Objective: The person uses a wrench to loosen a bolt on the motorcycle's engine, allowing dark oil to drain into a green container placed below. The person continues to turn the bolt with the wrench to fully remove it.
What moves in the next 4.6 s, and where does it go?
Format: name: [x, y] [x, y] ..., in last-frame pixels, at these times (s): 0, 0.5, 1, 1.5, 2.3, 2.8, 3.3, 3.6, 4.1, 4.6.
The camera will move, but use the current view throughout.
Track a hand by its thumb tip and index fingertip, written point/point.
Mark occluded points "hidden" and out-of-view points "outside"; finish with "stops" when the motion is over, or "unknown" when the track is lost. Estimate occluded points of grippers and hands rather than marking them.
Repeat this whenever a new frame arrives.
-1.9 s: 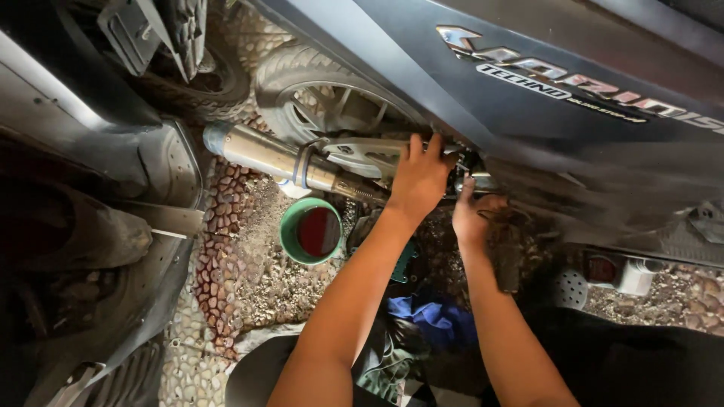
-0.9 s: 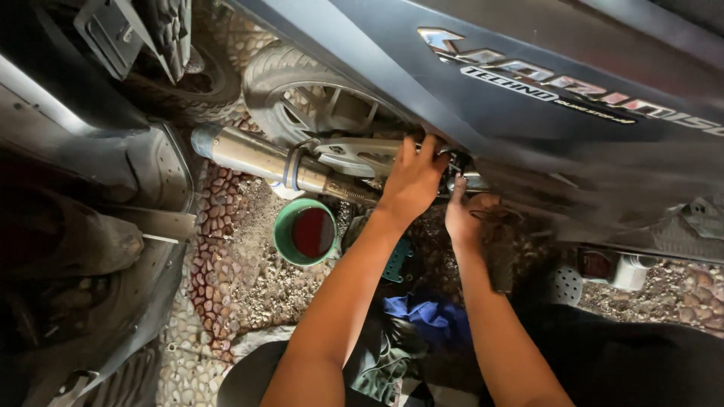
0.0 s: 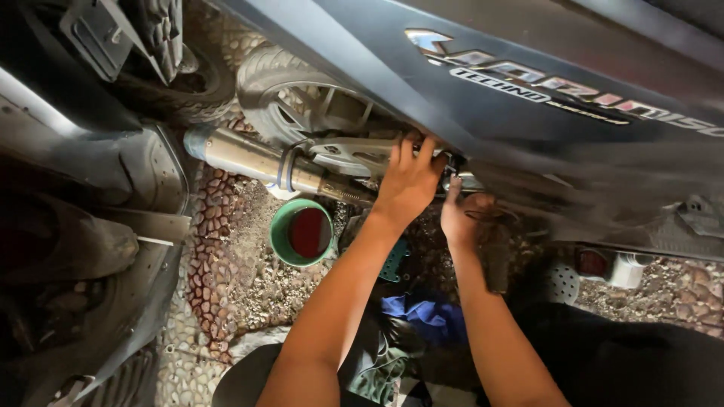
left hand: [439, 171]/[442, 155] [432, 178]/[449, 167] [431, 187]/[444, 177] [436, 181]/[437, 180] [448, 176]/[449, 162] [438, 177]/[453, 162] [440, 185]/[440, 177] [425, 173]/[431, 162] [446, 172]/[452, 156] [437, 178]/[447, 169]
right hand: [454, 175]/[467, 179] [453, 177]/[493, 183] [460, 176]/[476, 180] [461, 177]/[491, 178] [458, 178]/[484, 177] [459, 181]/[487, 179] [459, 181]/[488, 185] [461, 177]/[487, 182] [458, 176]/[481, 176] [460, 175]/[489, 188]

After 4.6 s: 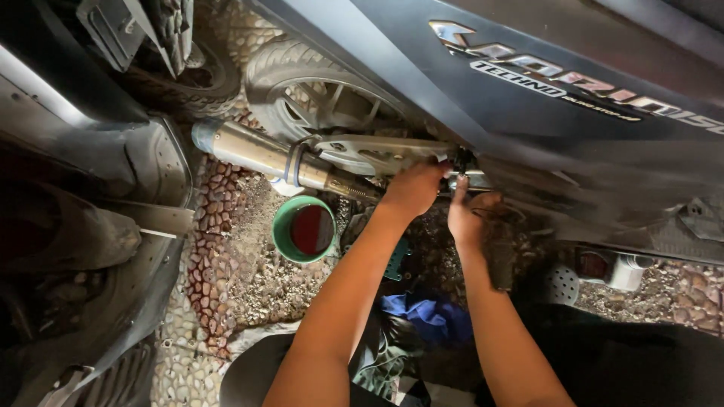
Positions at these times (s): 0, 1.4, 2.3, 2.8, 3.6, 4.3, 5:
silver metal wrench: [451, 173] [455, 168] [441, 183] [447, 180] [456, 166] [442, 179] [448, 176]
left hand: [439, 177]/[449, 169] [445, 169]/[454, 154] [427, 191]/[443, 180] [440, 187]/[441, 184] [442, 166]/[451, 147] [423, 189]/[444, 173] [430, 193]/[444, 179]

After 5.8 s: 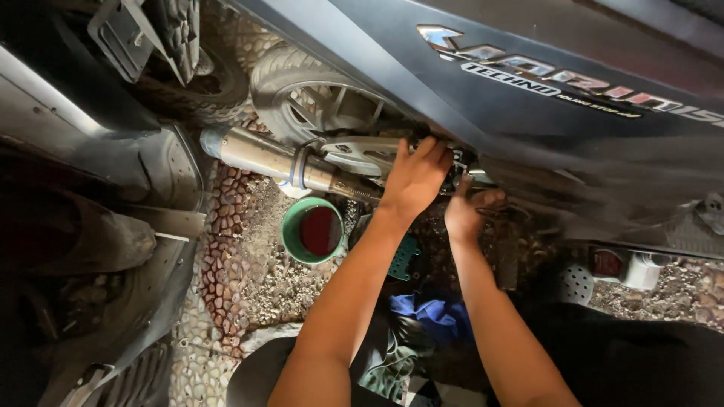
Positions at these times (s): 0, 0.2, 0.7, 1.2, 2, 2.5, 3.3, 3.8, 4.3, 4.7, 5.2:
silver metal wrench: [456, 163] [450, 167] [443, 174] [453, 177] [452, 174] [452, 173] [463, 170] [451, 171] [435, 189] [420, 200] [407, 199]
left hand: [439, 171]/[444, 158] [428, 176]/[442, 165] [430, 178]/[437, 172] [442, 186]/[451, 177] [443, 179]/[448, 173] [444, 178]/[443, 172] [454, 173]/[451, 160] [437, 182]/[436, 174] [424, 193]/[419, 189] [403, 197]/[405, 194] [386, 198]/[389, 200]
right hand: [466, 176]/[504, 189] [467, 182]/[504, 191] [464, 180]/[503, 194] [468, 175]/[515, 189] [468, 175]/[509, 192] [471, 177]/[512, 194] [470, 176]/[503, 183] [462, 174]/[500, 188] [447, 196]/[439, 199] [449, 241]/[449, 236] [472, 224]/[487, 184]

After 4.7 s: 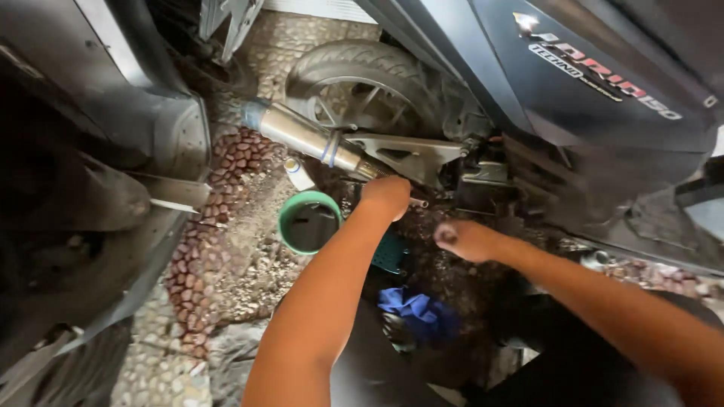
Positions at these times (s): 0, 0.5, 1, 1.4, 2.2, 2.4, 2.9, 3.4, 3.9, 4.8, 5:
silver metal wrench: [415, 202] [407, 200] [425, 210] [430, 205] [455, 174] stops
left hand: [399, 198]/[400, 196] [388, 197]/[389, 200] [401, 213]/[405, 213] [415, 210]/[413, 208] [429, 180]/[443, 165] [424, 184]/[445, 164] [426, 188]/[447, 168] [432, 184]/[451, 166] [433, 176]/[447, 157] [435, 182]/[448, 166] [436, 183]/[436, 179]
right hand: [439, 244]/[438, 239] [466, 228]/[482, 191] [455, 223]/[488, 177] [465, 212]/[480, 202] [464, 237]/[485, 189] [470, 226]/[487, 182] [479, 215]/[481, 192] [477, 218]/[480, 201] [470, 214]/[473, 205] [467, 221]/[470, 205] [461, 214]/[470, 205]

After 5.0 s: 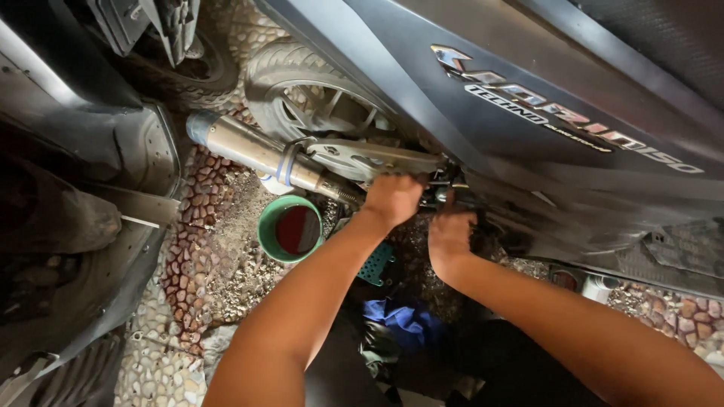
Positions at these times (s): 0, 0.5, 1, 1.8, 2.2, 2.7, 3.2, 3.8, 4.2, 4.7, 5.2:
left hand: [411, 193]/[413, 189] [411, 184]/[414, 177] [410, 184]/[408, 181] [418, 179]/[407, 180] [416, 175]/[408, 166] [417, 179]/[407, 173] [426, 174]/[429, 162] [401, 200]/[409, 184] [412, 205]/[419, 194] [408, 199]/[413, 194] [408, 179]/[413, 167]
right hand: [441, 224]/[452, 215] [446, 233]/[449, 212] [443, 223]/[446, 204] [445, 229]/[451, 214] [441, 227]/[445, 218] [441, 226]/[449, 216] [440, 229]/[443, 227] [437, 226]/[445, 208] [432, 224]/[442, 227] [441, 229]/[450, 208] [439, 226]/[443, 221]

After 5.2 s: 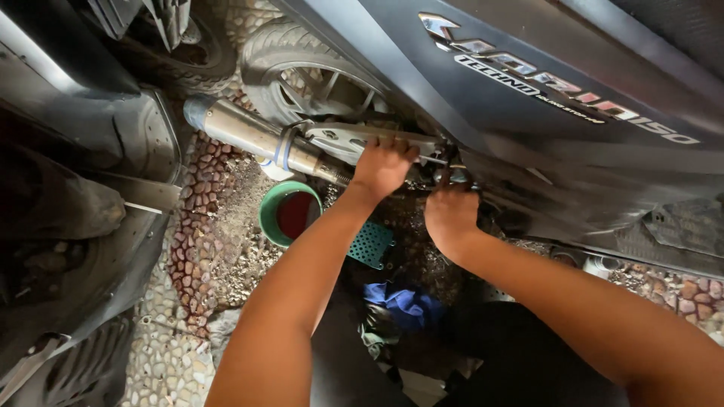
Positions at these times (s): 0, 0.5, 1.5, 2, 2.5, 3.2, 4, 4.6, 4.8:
silver metal wrench: [428, 158] [432, 165] [429, 172] [432, 171] [439, 149] [432, 162] [437, 174] stops
left hand: [406, 159]/[411, 148] [414, 177]/[423, 165] [412, 185]/[419, 178] [414, 183]/[421, 179] [415, 146]/[434, 128] [409, 174]/[421, 160] [418, 197]/[417, 193] [413, 184]/[422, 177] [423, 172]/[422, 172]
right hand: [438, 207]/[442, 203] [423, 208]/[435, 209] [429, 211]/[437, 187] [433, 213]/[432, 190] [431, 212]/[434, 175] [424, 215]/[435, 177] [418, 213]/[424, 164] [416, 224]/[425, 175] [417, 220]/[425, 173]

